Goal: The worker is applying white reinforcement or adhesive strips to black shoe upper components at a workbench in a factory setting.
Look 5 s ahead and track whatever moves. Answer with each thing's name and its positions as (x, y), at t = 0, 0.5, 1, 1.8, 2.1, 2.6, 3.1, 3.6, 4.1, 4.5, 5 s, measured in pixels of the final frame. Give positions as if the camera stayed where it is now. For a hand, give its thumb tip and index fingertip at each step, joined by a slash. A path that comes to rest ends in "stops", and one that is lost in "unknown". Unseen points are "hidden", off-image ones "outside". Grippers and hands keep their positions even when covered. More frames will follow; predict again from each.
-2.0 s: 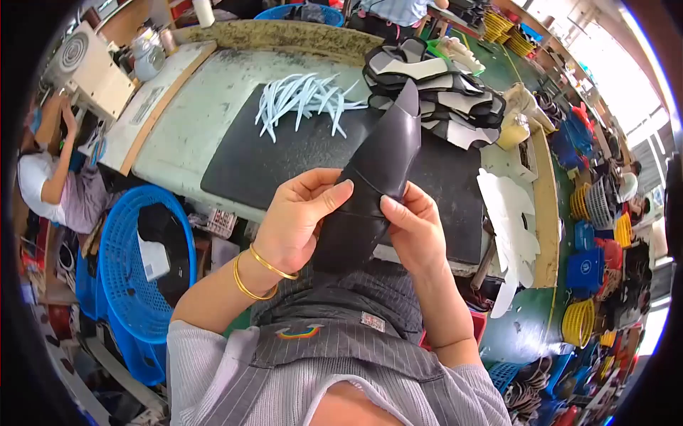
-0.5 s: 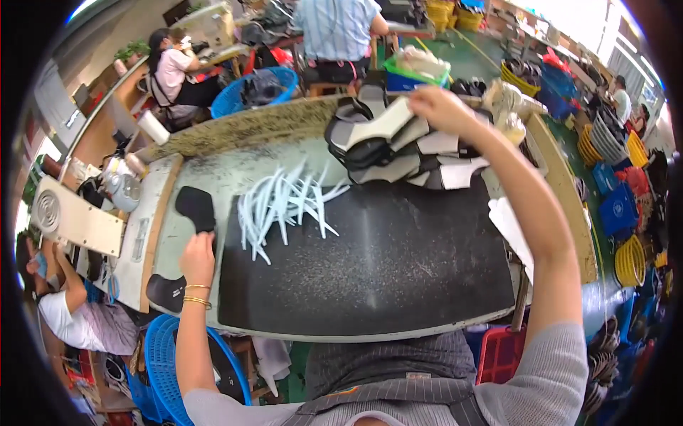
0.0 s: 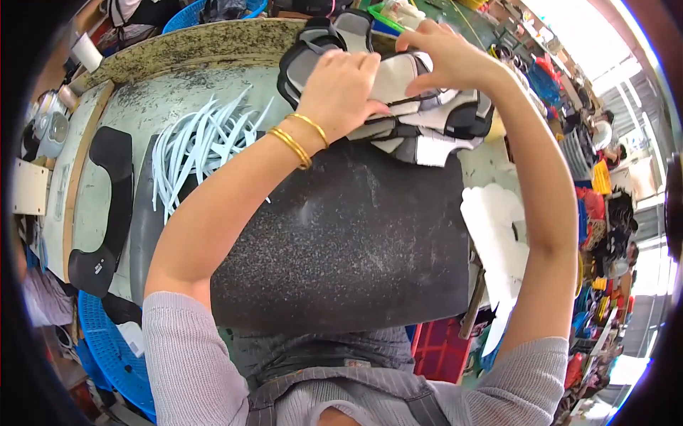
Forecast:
black shoe upper with pale lining: (390, 78) (417, 217) (326, 283) (326, 283) (326, 283) (326, 283) (326, 283) (333, 288) (335, 299) (335, 294) (332, 308)
white curved reinforcement piece: hidden hidden (505, 262) (584, 284) (510, 329) (350, 305) (323, 311) (335, 311) (338, 312) (338, 304) (332, 321)
left hand: (387, 107)/(377, 69) (385, 214)/(362, 199) (391, 273)/(412, 254) (479, 250)/(474, 235) (491, 339)/(490, 330) (239, 282)/(281, 264) (293, 303)/(289, 278) (311, 312)/(322, 286) (314, 317)/(333, 284) (308, 295)/(325, 279) (308, 336)/(323, 317)
right hand: (412, 87)/(404, 48) (425, 284)/(434, 196) (504, 255)/(507, 249) (591, 293)/(590, 289) (451, 361)/(463, 356) (384, 289)/(380, 272) (360, 298)/(358, 266) (360, 298)/(355, 279) (352, 314)/(349, 282) (357, 297)/(353, 278) (368, 323)/(349, 306)

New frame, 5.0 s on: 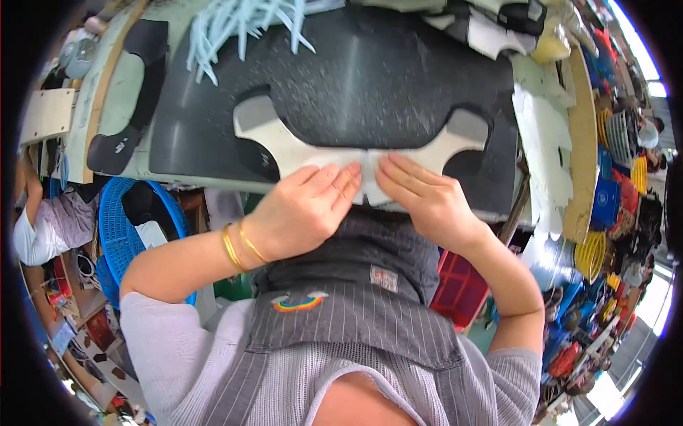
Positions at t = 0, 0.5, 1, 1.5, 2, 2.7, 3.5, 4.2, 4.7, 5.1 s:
black shoe upper with pale lining: (365, 173) (376, 173) (376, 173) (374, 177) (367, 181) (359, 186) (370, 188) (365, 197) (363, 194) (354, 197)
light blue foam strip: hidden (312, 23) (585, 114) (367, 208) (352, 197) (359, 164) (365, 163) (367, 168) (371, 168) (361, 171)
left hand: (334, 202)/(354, 181) (351, 169)/(352, 139) (299, 37)/(296, 17) (325, 214)/(325, 187) (312, 205)/(309, 175) (319, 211)/(315, 172) (401, 238)/(378, 172) (434, 232)/(412, 158) (423, 228)/(412, 161) (407, 226)/(410, 179)
right hand: (402, 201)/(384, 173) (311, 15)/(318, 26) (603, 111)/(587, 80) (332, 184)/(333, 173) (321, 174)/(328, 166) (380, 171)/(383, 162) (414, 166)/(417, 156) (432, 157)/(437, 150) (439, 145)/(448, 139) (437, 141)/(454, 137)

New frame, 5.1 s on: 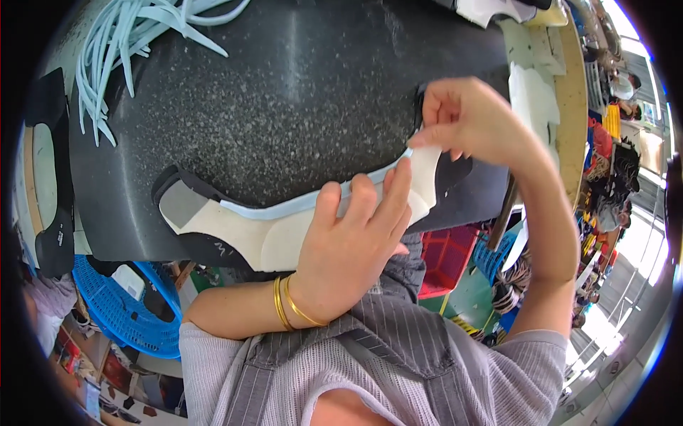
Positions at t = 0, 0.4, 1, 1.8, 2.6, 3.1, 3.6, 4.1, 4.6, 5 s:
black shoe upper with pale lining: (320, 226) (319, 221) (353, 224) (327, 213) (317, 219) (339, 222) (314, 206) (306, 206) (305, 213) (315, 216)
white curved reinforcement piece: (301, 236) (301, 236) (337, 240) (311, 241) hidden hidden hidden hidden hidden hidden
light blue foam strip: (323, 196) (333, 183) (348, 211) hidden hidden hidden hidden hidden hidden hidden
left hand: (389, 248)/(387, 199) (378, 237)/(385, 192) (304, 265)/(338, 261) (283, 207)/(283, 196) (278, 232)/(286, 199) (308, 249)/(330, 217) (354, 241)/(363, 217) (364, 242)/(374, 209) (393, 208)/(399, 187) (384, 233)/(404, 206)
right hand: (418, 143)/(440, 134) (435, 114)/(451, 113) (374, 92)/(358, 123) (355, 218)/(353, 199) (361, 226)/(339, 200) (429, 216)/(409, 179) (381, 240)/(391, 210) (386, 242)/(396, 202) (385, 238)/(410, 188) (455, 168)/(441, 167)

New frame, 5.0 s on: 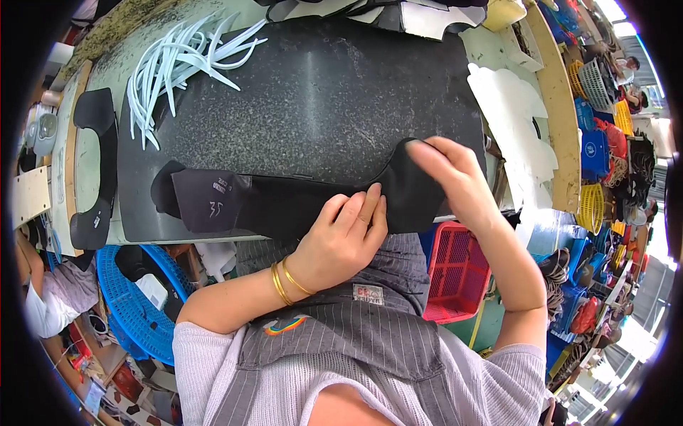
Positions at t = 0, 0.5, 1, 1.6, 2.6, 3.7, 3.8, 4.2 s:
left hand: (365, 226)/(379, 200) (381, 229)/(387, 188) (391, 217)/(402, 181) (388, 214)/(400, 179) (393, 221)/(407, 177) (382, 228)/(378, 212) (388, 230)/(380, 212) (375, 218)/(380, 212)
right hand: (411, 156)/(407, 162) (397, 166)/(401, 154) (411, 158)/(415, 148) (403, 159)/(402, 147) (406, 148)/(412, 138) (404, 222)/(383, 196) stops

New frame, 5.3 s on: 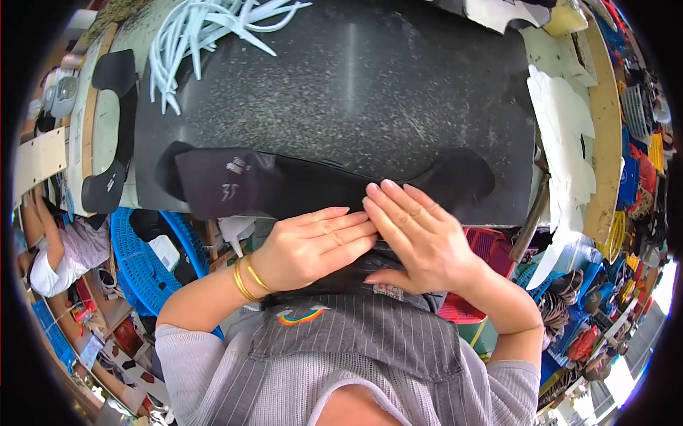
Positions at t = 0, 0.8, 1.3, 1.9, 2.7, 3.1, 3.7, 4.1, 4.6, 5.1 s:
black shoe upper with pale lining: (326, 192) (345, 188) (333, 176) (341, 177) (342, 186) (352, 184) (347, 183) (352, 179) stops
white curved reinforcement piece: hidden (300, 212) (309, 201) (295, 198) hidden hidden hidden hidden hidden hidden
left hand: (350, 252)/(372, 235) (285, 217)/(278, 188) (282, 202)/(279, 171) (267, 173)/(258, 160) (248, 158)/(240, 148) (249, 164)/(242, 153) (254, 128)/(243, 144) (255, 157)/(247, 142) (258, 146)/(248, 142) (252, 147)/(250, 142)
right hand: (372, 274)/(373, 198) (316, 202)/(305, 171) (323, 170)/(326, 160) (314, 172)/(319, 168) (316, 216)/(293, 186) (310, 215)/(277, 169) (284, 217)/(257, 163) (284, 211)/(264, 162) (288, 210)/(273, 172) (289, 213)/(272, 174)

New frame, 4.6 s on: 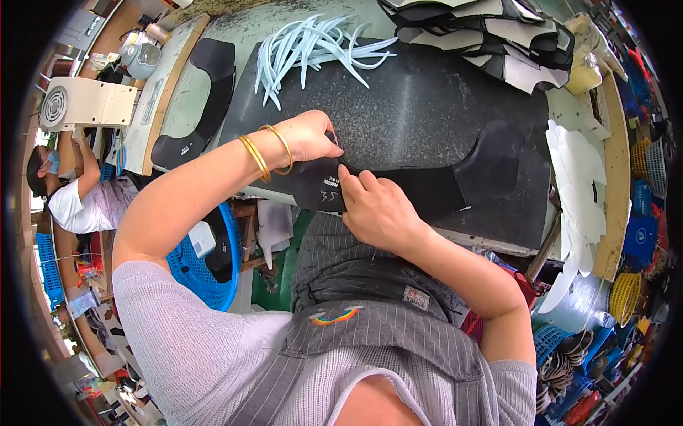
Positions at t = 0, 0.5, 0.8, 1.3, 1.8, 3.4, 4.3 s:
left hand: (340, 154)/(330, 150) (336, 154)/(334, 150) (333, 155)/(334, 137) (333, 153)/(326, 135) (324, 146)/(315, 142) (329, 161)/(333, 138) (338, 138)/(331, 123)
right hand: (353, 211)/(348, 177) (353, 214)/(348, 178) (354, 216)/(345, 170) (348, 223)/(342, 165) (356, 223)/(342, 160) (345, 220)/(338, 184) (346, 217)/(340, 166)

